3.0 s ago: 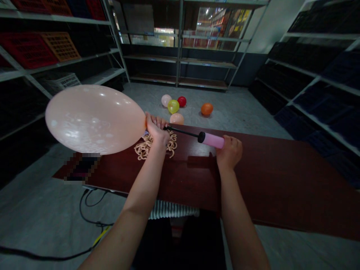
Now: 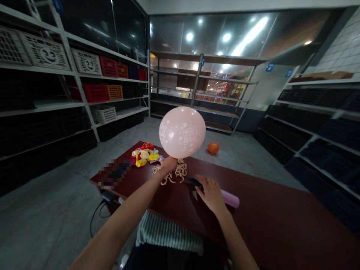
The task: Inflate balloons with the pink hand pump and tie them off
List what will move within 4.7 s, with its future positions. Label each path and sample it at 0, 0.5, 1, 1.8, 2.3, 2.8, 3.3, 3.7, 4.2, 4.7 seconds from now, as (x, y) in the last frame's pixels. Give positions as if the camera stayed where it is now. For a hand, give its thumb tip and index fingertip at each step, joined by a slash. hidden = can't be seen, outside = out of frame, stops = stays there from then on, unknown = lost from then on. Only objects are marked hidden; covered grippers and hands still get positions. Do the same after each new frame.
pale pink printed balloon: (182, 132) (200, 141) (201, 138) (201, 143) (201, 144) (205, 146) (205, 144) (205, 144) (204, 139) (204, 132)
tan rubber band: hidden hidden hidden hidden (181, 155) (194, 147) (206, 161) (206, 156) (205, 149) (204, 142)
right hand: (198, 185)/(195, 176) (192, 169)/(187, 158) (197, 164)/(193, 166) (203, 161)/(202, 161) (201, 162)/(200, 162) (202, 161)/(201, 161) (202, 163)/(201, 162) (204, 163)/(204, 161) (211, 156)/(206, 158) (209, 139)/(203, 136)

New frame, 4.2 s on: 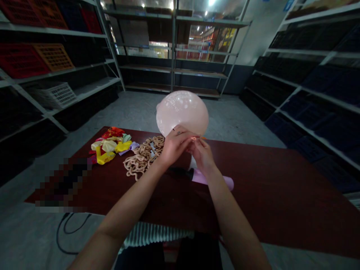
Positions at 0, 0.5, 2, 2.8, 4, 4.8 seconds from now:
pale pink printed balloon: (182, 113) (181, 101) (209, 88) (182, 107) (191, 107) (194, 104)
tan rubber band: (186, 128) (183, 118) (183, 118) (198, 123) (192, 121) (185, 125)
left hand: (193, 137)/(200, 135) (184, 117)/(188, 117) (185, 109)/(184, 110) (195, 127)/(200, 124) (189, 121)/(186, 121) (193, 119)/(187, 123)
right hand: (194, 136)/(189, 139) (189, 112)/(182, 108) (182, 126)/(179, 125) (205, 114)/(207, 125) (196, 117)/(191, 130) (192, 120)/(188, 123)

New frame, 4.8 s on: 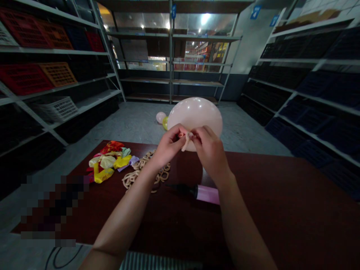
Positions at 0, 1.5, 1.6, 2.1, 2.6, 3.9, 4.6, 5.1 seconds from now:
pale pink printed balloon: (195, 119) (180, 134) (183, 136) (184, 136) (188, 126) (192, 119) (186, 113) (186, 115)
tan rubber band: (186, 141) (190, 135) (190, 135) (182, 131) (197, 128) (200, 129) (197, 130) (194, 129)
left hand: (194, 136)/(189, 139) (192, 136)/(193, 136) (193, 138)/(194, 135) (184, 127)/(186, 122) (193, 134)/(197, 127) (195, 136)/(202, 122) (195, 135)/(199, 132) (192, 132)/(194, 129)
right hand: (194, 135)/(189, 137) (187, 138)/(188, 145) (185, 141)/(186, 148) (179, 145)/(178, 146) (192, 135)/(191, 133) (198, 128)/(198, 140) (201, 130)/(196, 135) (197, 130)/(191, 132)

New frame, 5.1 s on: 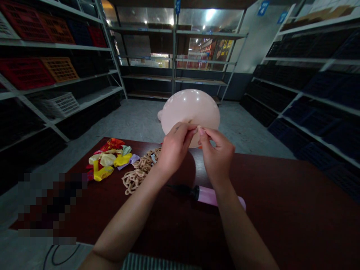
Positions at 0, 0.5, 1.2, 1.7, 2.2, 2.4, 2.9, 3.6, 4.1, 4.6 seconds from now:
pale pink printed balloon: (190, 114) (197, 119) (197, 123) (198, 125) (199, 120) (198, 121) (210, 114) (201, 110) (208, 114) (203, 102)
tan rubber band: (198, 128) (194, 133) (195, 133) (193, 134) (201, 132) (198, 132) (194, 134) (199, 129) stops
left hand: (196, 132)/(199, 129) (192, 129)/(192, 129) (195, 129)/(193, 129) (193, 130)/(193, 124) (197, 135)/(200, 131) (196, 132)/(196, 134) (196, 131)/(193, 136) (197, 133)/(196, 130) (195, 130)/(194, 133) (196, 135)/(199, 126)
right hand: (201, 130)/(195, 132) (196, 132)/(192, 140) (194, 132)/(191, 141) (194, 133)/(192, 137) (203, 133)/(198, 134) (202, 133)/(195, 135) (198, 136)/(193, 137) (200, 132)/(197, 131) (199, 133)/(196, 131) (200, 131)/(196, 134)

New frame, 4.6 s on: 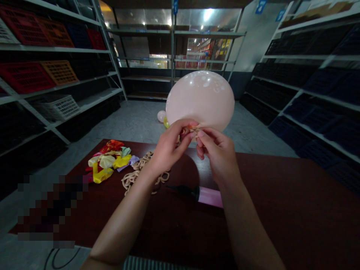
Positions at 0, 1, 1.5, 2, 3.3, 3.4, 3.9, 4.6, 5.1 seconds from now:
pale pink printed balloon: (200, 102) (212, 100) (214, 98) (209, 99) (210, 83) (209, 84) (212, 91) (210, 85) (216, 86)
tan rubber band: (195, 130) (186, 132) (178, 129) (187, 129) (187, 133) (185, 132) (190, 131) (172, 132) (185, 131)
left hand: (194, 135)/(196, 126) (182, 122)/(183, 128) (170, 117)/(178, 124) (182, 120)/(184, 127) (179, 118)/(183, 126) (178, 118)/(181, 126) (185, 121)/(187, 124) (162, 112)/(165, 124) (177, 117)/(182, 123)
right hand: (197, 131)/(194, 134) (187, 136)/(185, 138) (185, 140)/(180, 142) (193, 136)/(189, 136) (195, 134)/(192, 139) (190, 135)/(189, 140) (189, 137)/(188, 138) (179, 147)/(180, 152) (186, 139)/(187, 147)

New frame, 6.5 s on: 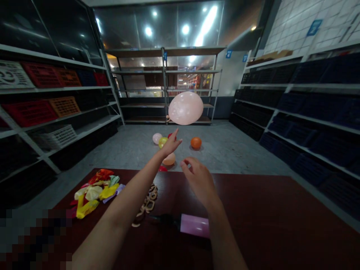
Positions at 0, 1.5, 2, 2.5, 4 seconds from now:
pale pink printed balloon: (186, 108) (157, 179) stops
pink hand pump: (194, 226) (164, 228) (179, 222) (173, 241) (172, 254)
yellow uninflated balloon: (86, 208) (71, 217) (147, 195) (130, 198) (135, 200)
left hand: (184, 138)/(183, 130) (85, 203)/(91, 205) (147, 187)/(149, 193) (138, 191)/(141, 185) (145, 195)/(149, 186)
right hand: (182, 162)/(180, 165) (159, 211)/(155, 215) (175, 201)/(165, 208) (169, 216)/(158, 223) (162, 226)/(154, 236)

